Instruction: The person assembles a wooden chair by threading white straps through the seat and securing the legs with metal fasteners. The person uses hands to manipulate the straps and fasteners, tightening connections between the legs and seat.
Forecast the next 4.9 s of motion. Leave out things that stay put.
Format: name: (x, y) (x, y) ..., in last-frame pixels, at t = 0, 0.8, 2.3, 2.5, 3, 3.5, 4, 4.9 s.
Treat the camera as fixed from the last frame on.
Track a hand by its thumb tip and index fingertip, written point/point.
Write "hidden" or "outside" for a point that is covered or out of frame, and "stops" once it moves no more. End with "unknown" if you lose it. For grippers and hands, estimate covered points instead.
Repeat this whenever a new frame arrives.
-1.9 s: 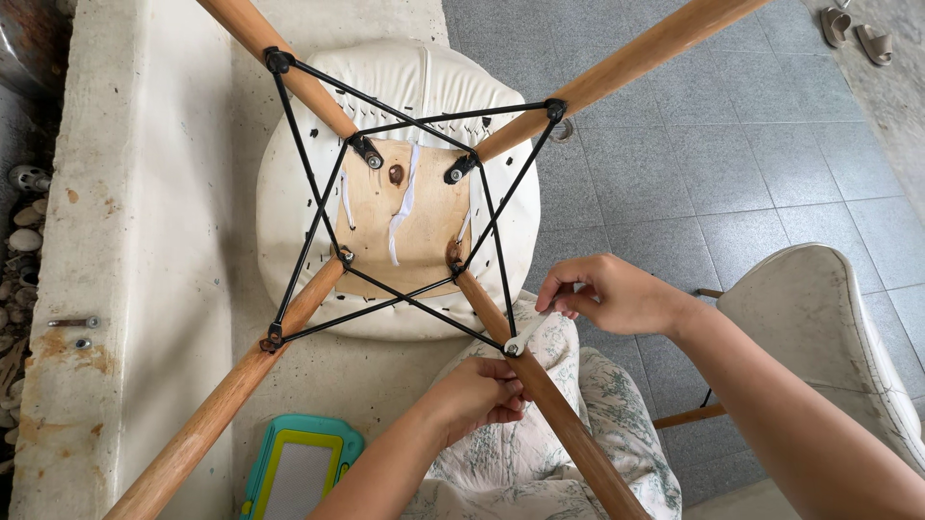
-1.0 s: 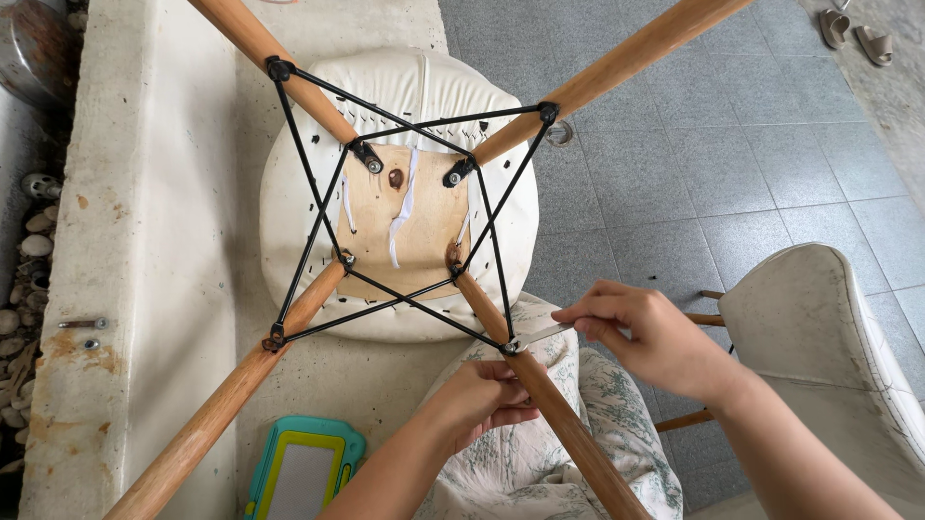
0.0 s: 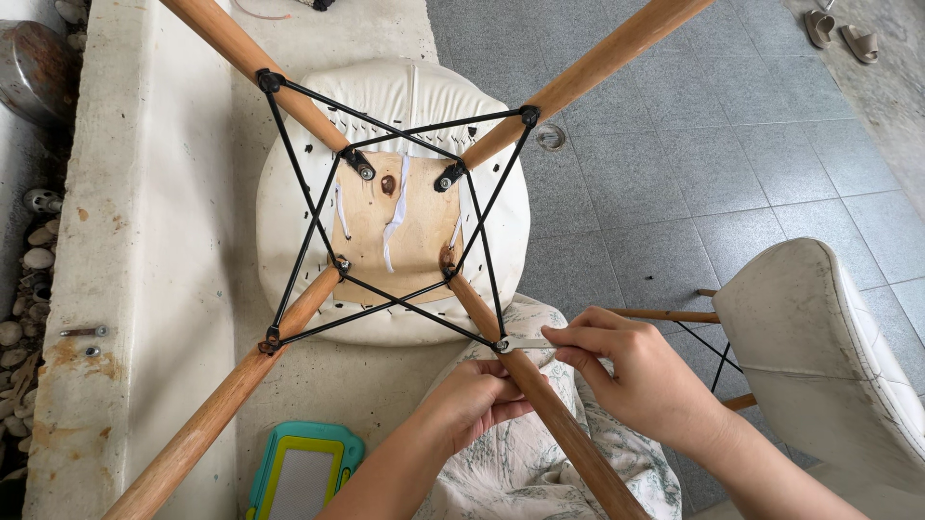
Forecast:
small flat metal wrench: (528, 344) (528, 348) (529, 344) (527, 346) (525, 365) (512, 367) (526, 360) (520, 363)
right hand: (561, 355)/(542, 329) (561, 366)/(555, 346) (564, 354)/(556, 335) (557, 360)/(555, 343) (520, 433)/(526, 384) (520, 418)/(516, 379) (530, 403)/(537, 365) (528, 400)/(526, 370)

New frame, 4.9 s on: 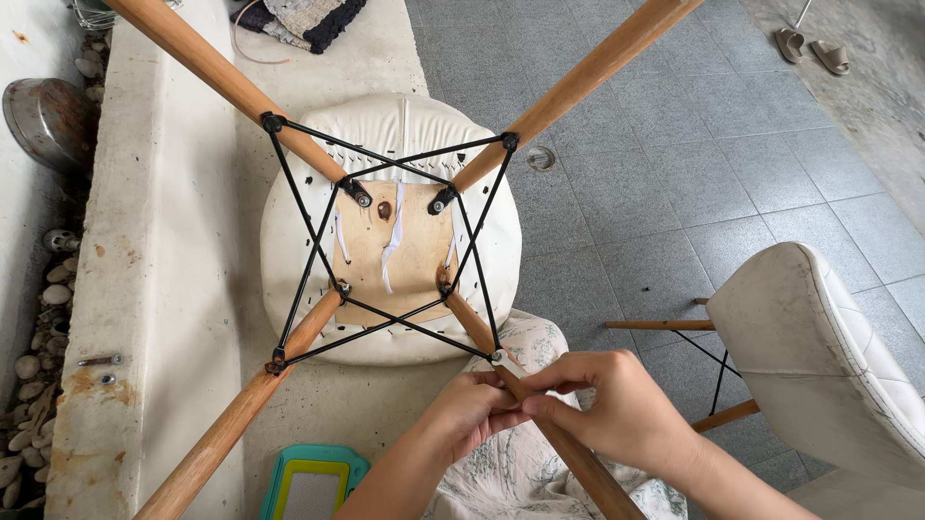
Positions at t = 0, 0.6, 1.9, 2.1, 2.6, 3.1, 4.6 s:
small flat metal wrench: (516, 371) (523, 344) (502, 324) (498, 328) (499, 342) (503, 331) (507, 338)
left hand: (517, 393)/(525, 387) (509, 401)/(522, 391) (492, 374)/(503, 369) (492, 369)/(507, 365) (513, 366)/(521, 364) (514, 368)/(539, 363) (497, 377)/(500, 382)
right hand: (525, 406)/(521, 378) (552, 329)/(541, 323) (507, 276)/(501, 266) (506, 275)/(496, 259) (500, 279)/(477, 276) (511, 278)/(493, 280) (496, 361)/(494, 365)

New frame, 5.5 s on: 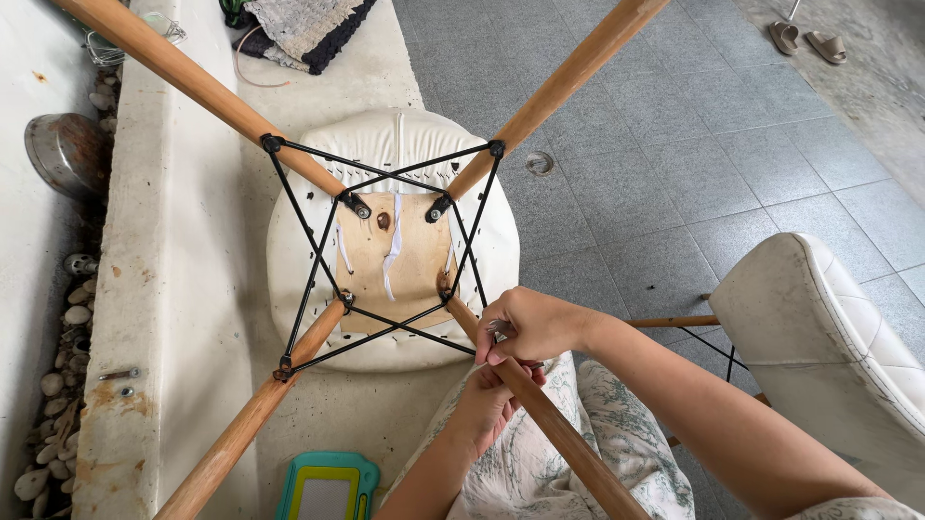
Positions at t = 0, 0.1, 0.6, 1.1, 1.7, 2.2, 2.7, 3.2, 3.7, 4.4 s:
small flat metal wrench: (499, 332) (501, 333) (501, 335) (501, 332) (502, 332) (504, 330) (507, 321) (561, 327) (566, 331) hidden
left hand: (526, 377)/(532, 367) (524, 377)/(536, 371) (497, 401)/(505, 387) (509, 364)/(511, 354) (511, 387)/(526, 381) (502, 388)/(504, 377) (499, 373)/(506, 375) (524, 350)/(523, 366) (469, 375)/(482, 388) (240, 428)/(233, 419)
right hand: (494, 363)/(486, 362) (497, 360)/(479, 362) (492, 364)/(476, 353) (492, 360)/(474, 355) (494, 357)/(473, 359) (488, 372)/(494, 353) (494, 342)/(482, 347) (536, 325)/(531, 339) (526, 346)/(521, 337) (311, 408)/(290, 353)

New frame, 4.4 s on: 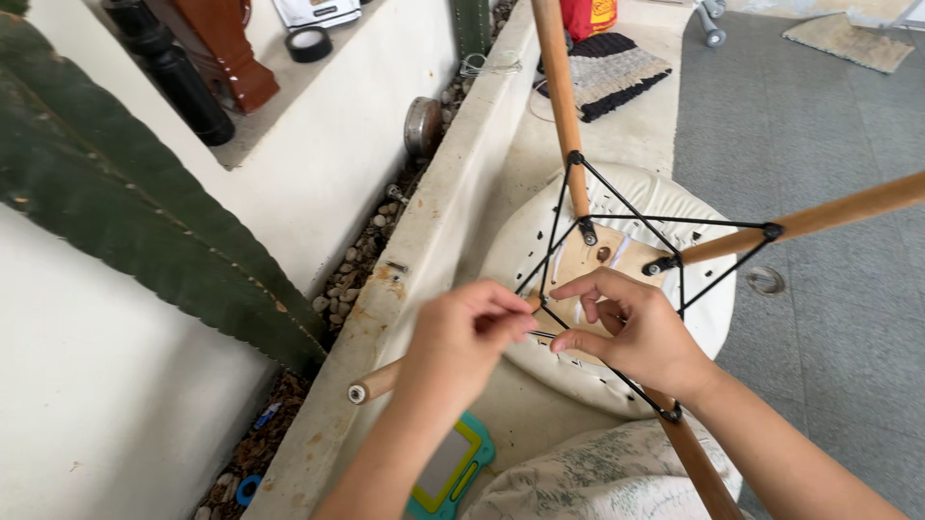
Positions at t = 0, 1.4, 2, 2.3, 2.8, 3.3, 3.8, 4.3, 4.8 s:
left hand: (523, 328)/(520, 320) (623, 395)/(621, 367) (700, 469)/(696, 426) (698, 466)/(693, 424) (698, 465)/(697, 430) (675, 445)/(700, 404) (686, 442)/(699, 413) (691, 433)/(697, 414) (685, 445)/(686, 419)
right hand: (559, 347)/(561, 304) (707, 452)/(686, 436) (695, 474)/(682, 462) (697, 465)/(688, 459) (696, 453)/(687, 455) (717, 434)/(702, 441) (683, 451)/(690, 463) (699, 458)/(710, 463) (686, 464)/(701, 476)

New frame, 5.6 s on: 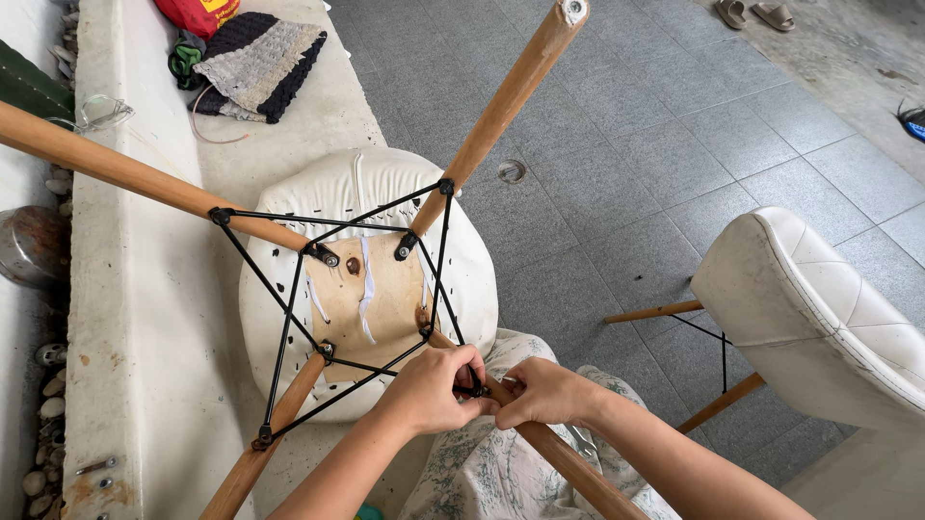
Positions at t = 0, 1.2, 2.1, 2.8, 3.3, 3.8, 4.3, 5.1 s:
white padded chair with wooden legs: (367, 292) (363, 307) stops
small flat metal wrench: (581, 438) hidden (617, 347) hidden hidden (171, 412) (222, 383) (523, 299)
dark metal bolt: hidden hidden (532, 338) (297, 421) (49, 491) (79, 470) (75, 478) (67, 491)
left hand: (495, 414)/(476, 388) (476, 391)/(467, 379) (528, 372)/(521, 342) (276, 478)/(281, 455) outside/(10, 508) (6, 495)/(37, 481) outside (429, 240)/(400, 200)
right hand: (506, 427)/(515, 421) (509, 395)/(504, 405) (554, 370)/(556, 347) (441, 387)/(431, 359) (249, 408)/(256, 414) (178, 427)/(185, 413) (233, 383)/(237, 375) (501, 264)/(491, 258)

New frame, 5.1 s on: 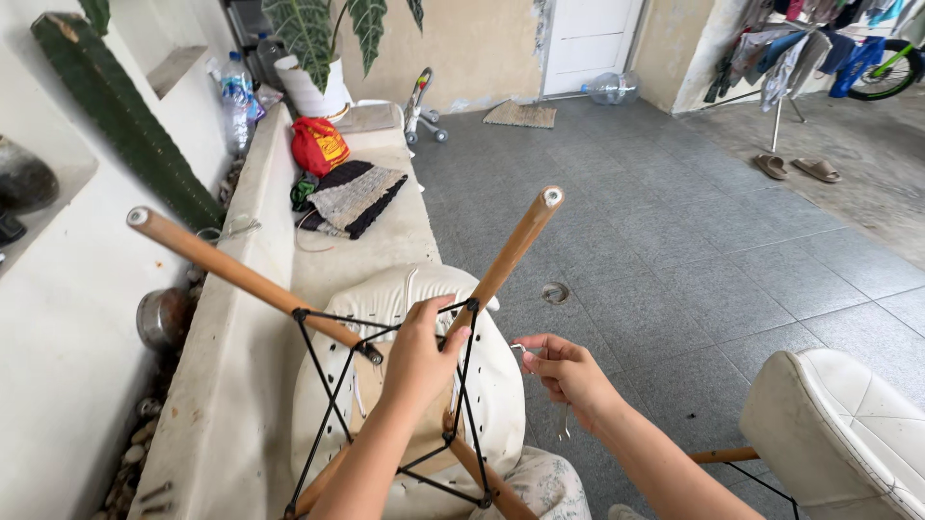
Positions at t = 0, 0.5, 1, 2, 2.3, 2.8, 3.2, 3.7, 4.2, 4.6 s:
white padded chair with wooden legs: (409, 393) (407, 371) (413, 392) (421, 401) (420, 395) (423, 384) (427, 361) (401, 368) (401, 375) (424, 393)
left hand: (467, 328)/(450, 298) (546, 211)/(537, 235) (565, 249)/(549, 266) (275, 446)/(251, 442) (291, 502)/(282, 497) (413, 449)/(421, 442) (361, 375)/(373, 377) (310, 442)/(308, 440) (474, 310)/(474, 329) (424, 310)/(416, 340)
right hand: (525, 355)/(517, 350) (536, 338)/(534, 343) (541, 283)/(530, 273) (523, 251)/(529, 254) (512, 251)/(520, 255) (510, 250)/(519, 255) (504, 269)/(522, 278) (452, 324)/(474, 326) (437, 348)/(464, 304) (503, 344)/(482, 346)

